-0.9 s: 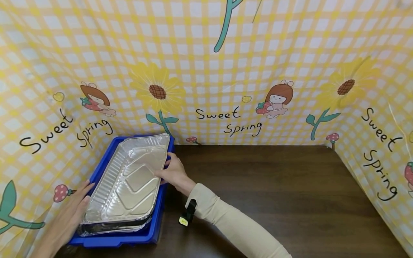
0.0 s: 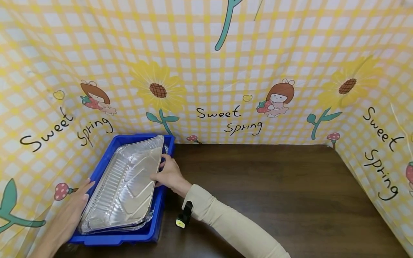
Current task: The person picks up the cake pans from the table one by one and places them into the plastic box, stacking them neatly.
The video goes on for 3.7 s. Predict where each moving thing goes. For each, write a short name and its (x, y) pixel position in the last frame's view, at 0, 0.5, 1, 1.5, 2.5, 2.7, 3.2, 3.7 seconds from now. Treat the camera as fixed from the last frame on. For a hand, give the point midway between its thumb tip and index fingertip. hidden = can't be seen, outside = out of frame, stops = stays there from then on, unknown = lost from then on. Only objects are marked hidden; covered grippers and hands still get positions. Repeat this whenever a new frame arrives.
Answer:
left hand: (88, 187) (88, 188) (88, 188) (88, 187) (89, 189) (90, 189) (91, 187) (98, 179)
right hand: (151, 166) (148, 168) (147, 171) (146, 174) (153, 168) (158, 167) (170, 166) (182, 163)

